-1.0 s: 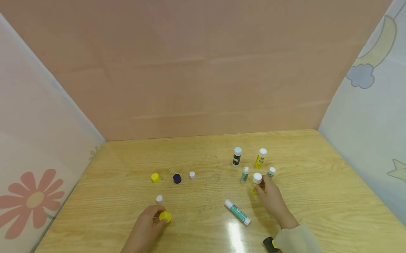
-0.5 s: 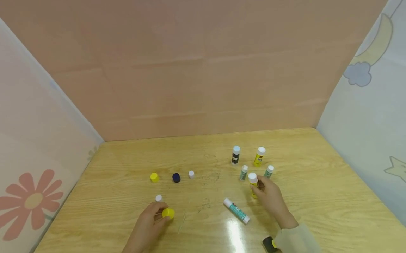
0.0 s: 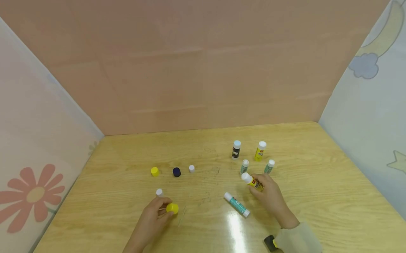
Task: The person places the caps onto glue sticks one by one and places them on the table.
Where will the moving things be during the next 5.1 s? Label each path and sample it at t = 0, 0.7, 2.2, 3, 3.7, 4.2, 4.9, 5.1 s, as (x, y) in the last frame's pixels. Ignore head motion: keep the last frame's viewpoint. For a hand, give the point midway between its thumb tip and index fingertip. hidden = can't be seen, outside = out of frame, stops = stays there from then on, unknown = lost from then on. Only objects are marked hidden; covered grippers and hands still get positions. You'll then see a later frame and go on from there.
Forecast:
yellow glue stick cap: (173, 209) (181, 210) (190, 203) (195, 203) (200, 204) (202, 205) stops
large yellow glue stick: (252, 182) (247, 184) (237, 192) (233, 196) (230, 199) (226, 204) (223, 207) (223, 207)
left hand: (175, 211) (183, 211) (191, 205) (196, 205) (201, 206) (204, 206) (206, 206) unknown
right hand: (254, 185) (251, 187) (237, 195) (234, 200) (231, 204) (227, 209) (223, 212) unknown

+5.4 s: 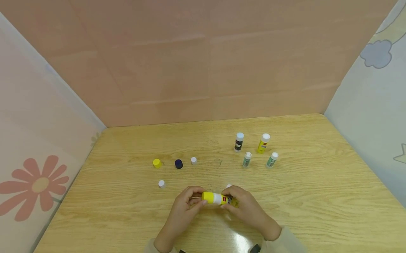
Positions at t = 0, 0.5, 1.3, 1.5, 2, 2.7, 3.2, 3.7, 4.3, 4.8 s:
large yellow glue stick: (225, 200) (224, 201) (222, 203) (222, 204) (222, 204) (220, 204) (218, 204) stops
left hand: (209, 199) (210, 200) (212, 202) (213, 203) (213, 204) (212, 203) (209, 202) (206, 201) (199, 200) (189, 196)
right hand: (224, 205) (223, 207) (221, 209) (221, 209) (220, 210) (218, 209) (216, 209) (214, 209) (215, 207) (216, 206)

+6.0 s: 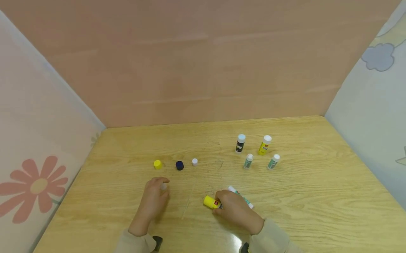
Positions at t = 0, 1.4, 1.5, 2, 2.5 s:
right hand: (217, 211) (218, 208) (218, 208) (221, 202) (231, 192)

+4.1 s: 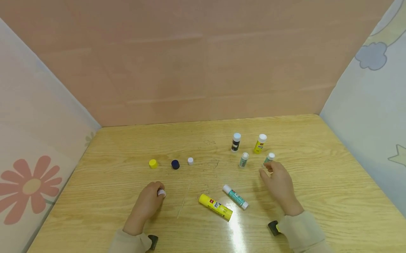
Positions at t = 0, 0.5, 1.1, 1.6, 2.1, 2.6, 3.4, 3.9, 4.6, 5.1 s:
small white cap: (161, 192) (163, 192) (164, 192) (165, 193) (164, 193) (164, 193) (165, 195) (166, 196) (171, 192) (177, 192)
small green glue stick: (269, 160) (269, 160) (269, 160) (269, 161) (268, 160) (268, 160) (267, 163) (265, 166) (261, 167) (257, 166)
left hand: (166, 195) (168, 194) (169, 194) (170, 195) (168, 196) (169, 197) (170, 199) (170, 198) (173, 194) (178, 194)
right hand: (267, 170) (274, 167) (277, 164) (276, 163) (275, 161) (275, 161) (272, 164) (270, 167) (264, 169) (260, 170)

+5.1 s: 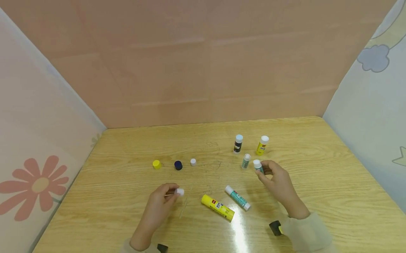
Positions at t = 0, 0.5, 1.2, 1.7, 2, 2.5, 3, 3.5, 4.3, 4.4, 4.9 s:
small white cap: (180, 192) (184, 192) (186, 190) (190, 190) (191, 191) (194, 191) (196, 191) (198, 191) (202, 193) stops
small green glue stick: (259, 167) (255, 169) (252, 171) (250, 176) (248, 178) (244, 182) (240, 185) (237, 187) (233, 191) stops
left hand: (181, 194) (185, 194) (187, 193) (191, 193) (193, 193) (196, 194) (198, 193) (199, 193) (204, 195) stops
right hand: (262, 171) (259, 172) (255, 176) (251, 179) (249, 181) (243, 185) (240, 189) (237, 191) (232, 196) stops

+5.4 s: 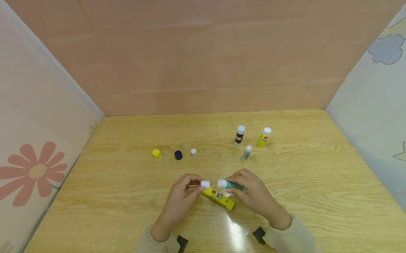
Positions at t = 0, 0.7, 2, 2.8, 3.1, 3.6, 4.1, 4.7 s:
small white cap: (205, 184) (208, 186) (212, 187) (213, 188) stops
small green glue stick: (230, 185) (229, 187) (228, 189) (228, 190) (228, 190) stops
left hand: (207, 187) (209, 188) (214, 189) (215, 190) stops
right hand: (230, 189) (228, 191) (226, 194) (226, 195) stops

